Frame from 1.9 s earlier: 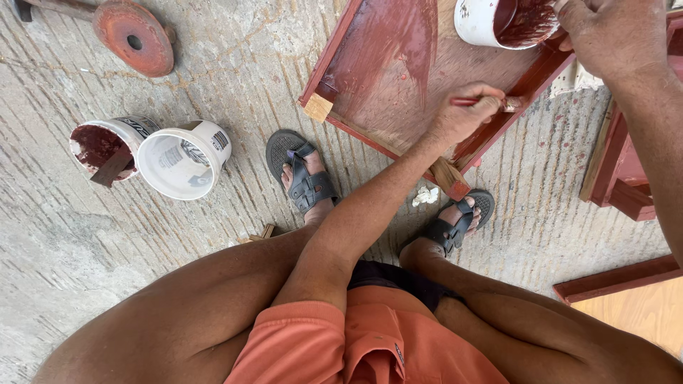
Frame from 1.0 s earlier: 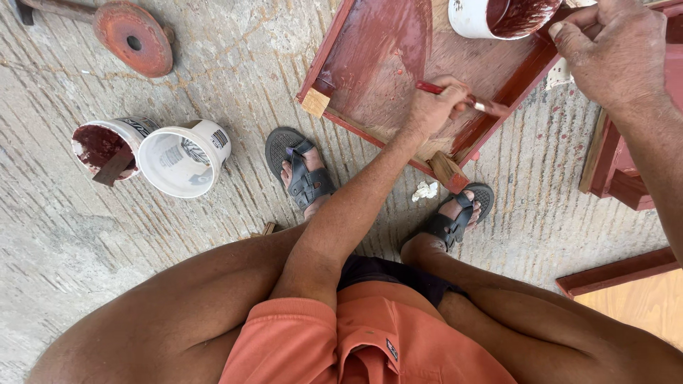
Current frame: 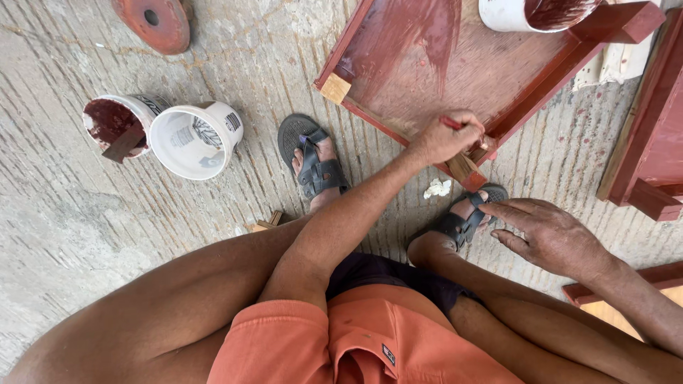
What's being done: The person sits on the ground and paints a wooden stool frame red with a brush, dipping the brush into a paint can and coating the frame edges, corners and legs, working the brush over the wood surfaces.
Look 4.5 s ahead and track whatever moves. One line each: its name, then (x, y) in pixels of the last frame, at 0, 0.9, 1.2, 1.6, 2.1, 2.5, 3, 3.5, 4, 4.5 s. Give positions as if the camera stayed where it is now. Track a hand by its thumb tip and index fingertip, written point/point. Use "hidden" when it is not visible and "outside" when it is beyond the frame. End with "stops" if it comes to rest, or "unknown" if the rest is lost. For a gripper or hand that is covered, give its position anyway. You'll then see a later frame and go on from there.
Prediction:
red-handled paintbrush: (465, 133) (465, 126) (467, 125) (515, 78) (512, 36) outside (475, 94) (469, 123) (484, 122) (474, 130)
left hand: (475, 119)/(477, 128) (476, 134)/(474, 136) (471, 132)/(473, 131) (523, 82)/(527, 70) unknown
right hand: (497, 240)/(477, 203) (490, 241)/(472, 204) (488, 239)/(472, 202) (489, 239)/(472, 204) (495, 246)/(476, 213) (500, 247)/(479, 214) (500, 248)/(485, 210) (500, 243)/(480, 210) (505, 242)/(491, 203) (507, 241)/(495, 201)

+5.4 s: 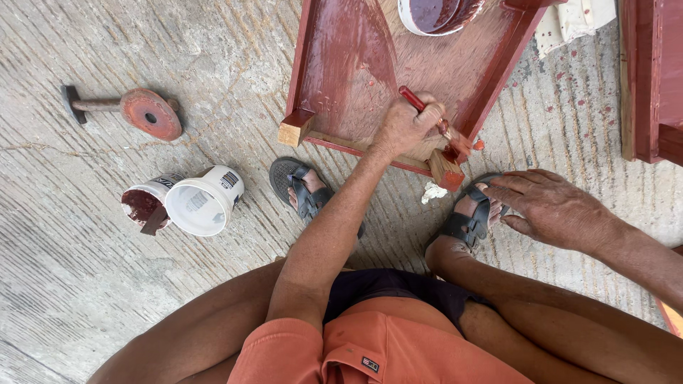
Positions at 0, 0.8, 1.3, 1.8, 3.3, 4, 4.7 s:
red-handled paintbrush: (433, 118) (436, 119) (440, 110) (454, 133) (447, 119) (443, 110) (444, 113)
left hand: (441, 112)/(438, 120) (447, 105)/(443, 114) (439, 98)/(436, 110) (477, 128)/(442, 142) (470, 108)/(442, 125) (462, 108)/(447, 124) (461, 109)/(443, 125)
right hand: (504, 226)/(483, 189) (503, 229)/(480, 191) (496, 233)/(467, 202) (500, 231)/(480, 197) (503, 226)/(482, 192) (492, 209)/(481, 182) (479, 233)/(452, 211)

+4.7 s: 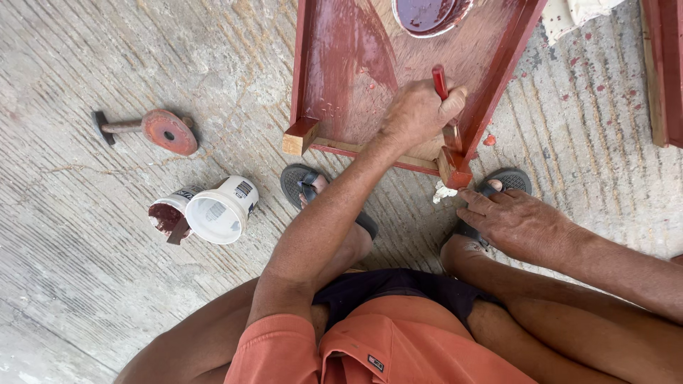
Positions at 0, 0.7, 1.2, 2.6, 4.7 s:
red-handled paintbrush: (447, 109) (446, 122) (492, 126) (407, 124) hidden
left hand: (465, 104)/(448, 121) (460, 118)/(452, 123) (498, 134)/(479, 142) (414, 108)/(410, 121) outside
right hand: (490, 231)/(461, 209) (498, 229)/(465, 209) (500, 234)/(467, 211) (507, 240)/(473, 207) (505, 260)/(474, 224)

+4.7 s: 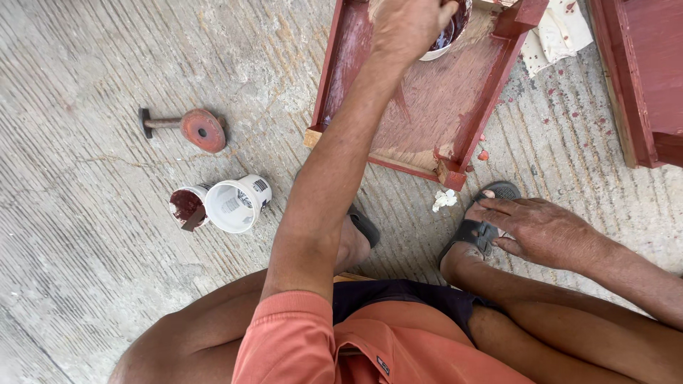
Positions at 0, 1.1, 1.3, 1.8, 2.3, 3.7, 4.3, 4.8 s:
red-handled paintbrush: hidden (403, 168) (407, 172) (413, 172) (409, 178) (401, 186) (403, 192) (417, 207)
left hand: (457, 7)/(437, 1) (401, 164)/(402, 161) (405, 167)/(406, 166) (417, 169)/(417, 166) (411, 172)/(412, 170) (395, 184)/(396, 178) (399, 185)/(403, 183) (419, 212)/(419, 201)
right hand: (496, 245)/(468, 212) (513, 250)/(488, 215) (517, 252)/(490, 216) (518, 253)/(490, 217) (515, 252)/(490, 217) (529, 261)/(508, 226) (529, 249)/(513, 213) (533, 243)/(521, 208)

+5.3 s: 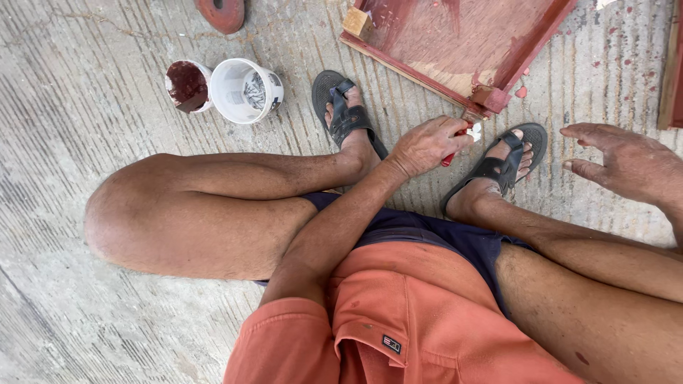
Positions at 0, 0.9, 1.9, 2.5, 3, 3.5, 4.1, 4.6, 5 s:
red-handled paintbrush: (461, 137) (463, 143) (448, 91) (451, 70) (462, 67) (487, 56) (460, 52) (472, 57) outside
left hand: (455, 152)/(470, 143) (457, 167)/(472, 155) (452, 95)/(453, 87) (455, 65)/(455, 64) (460, 59)/(462, 62) (500, 55)/(498, 55) (468, 53)/(463, 59) (478, 49)/(472, 57) outside
right hand: (569, 168)/(570, 133) (566, 168)/(565, 133) (568, 164)/(565, 130) (551, 158)/(546, 125) (554, 142)/(551, 106) (558, 134)/(561, 95) (549, 151)/(553, 115) (547, 143)/(551, 108) (535, 146)/(542, 113)

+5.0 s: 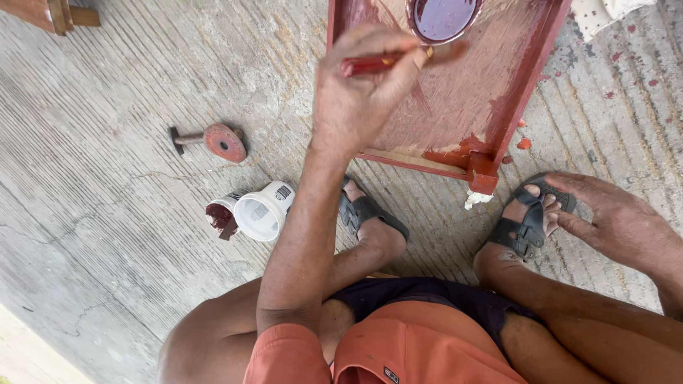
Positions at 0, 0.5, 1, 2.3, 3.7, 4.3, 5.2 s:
red-handled paintbrush: (403, 60) outside hidden (399, 115) (383, 115) (344, 107) (362, 112)
left hand: (415, 66)/(414, 64) (467, 10)/outside (396, 9)/(387, 14) (396, 113)/(393, 103) (384, 121)/(378, 117) (350, 108)/(344, 105) (365, 116)/(356, 106)
right hand: (550, 221)/(551, 180) (552, 224)/(549, 180) (549, 223)/(549, 183) (539, 226)/(536, 188) (537, 228)/(533, 191) (535, 229)/(529, 192) (536, 230)/(528, 193)

